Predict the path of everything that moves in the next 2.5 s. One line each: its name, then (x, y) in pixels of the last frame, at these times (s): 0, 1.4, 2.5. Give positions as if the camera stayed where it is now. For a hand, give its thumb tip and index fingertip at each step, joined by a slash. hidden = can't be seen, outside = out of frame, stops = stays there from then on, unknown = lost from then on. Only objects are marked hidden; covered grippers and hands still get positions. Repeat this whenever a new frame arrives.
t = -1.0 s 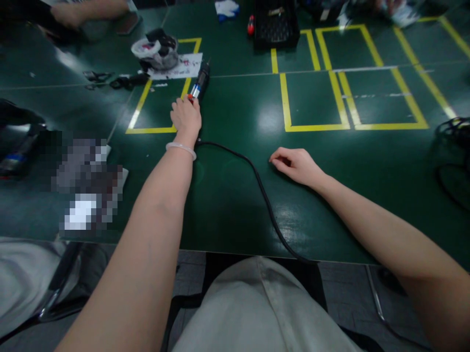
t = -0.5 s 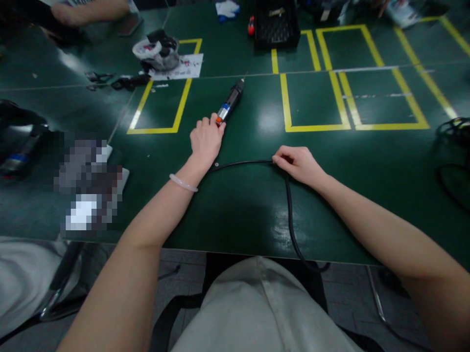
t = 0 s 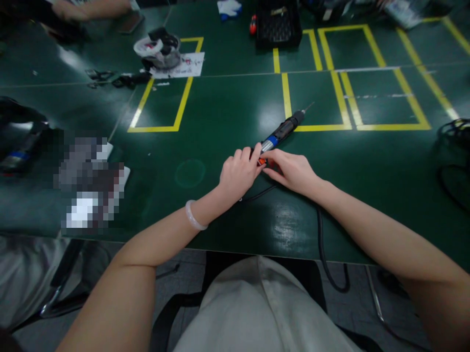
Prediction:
black corded electric screwdriver with blue band: (273, 140) (276, 143) (244, 113)
left hand: (260, 164)/(258, 145) (265, 180)/(261, 147) (235, 135)/(228, 117)
right hand: (267, 169)/(260, 159) (267, 178)/(265, 177) (274, 164)/(267, 162)

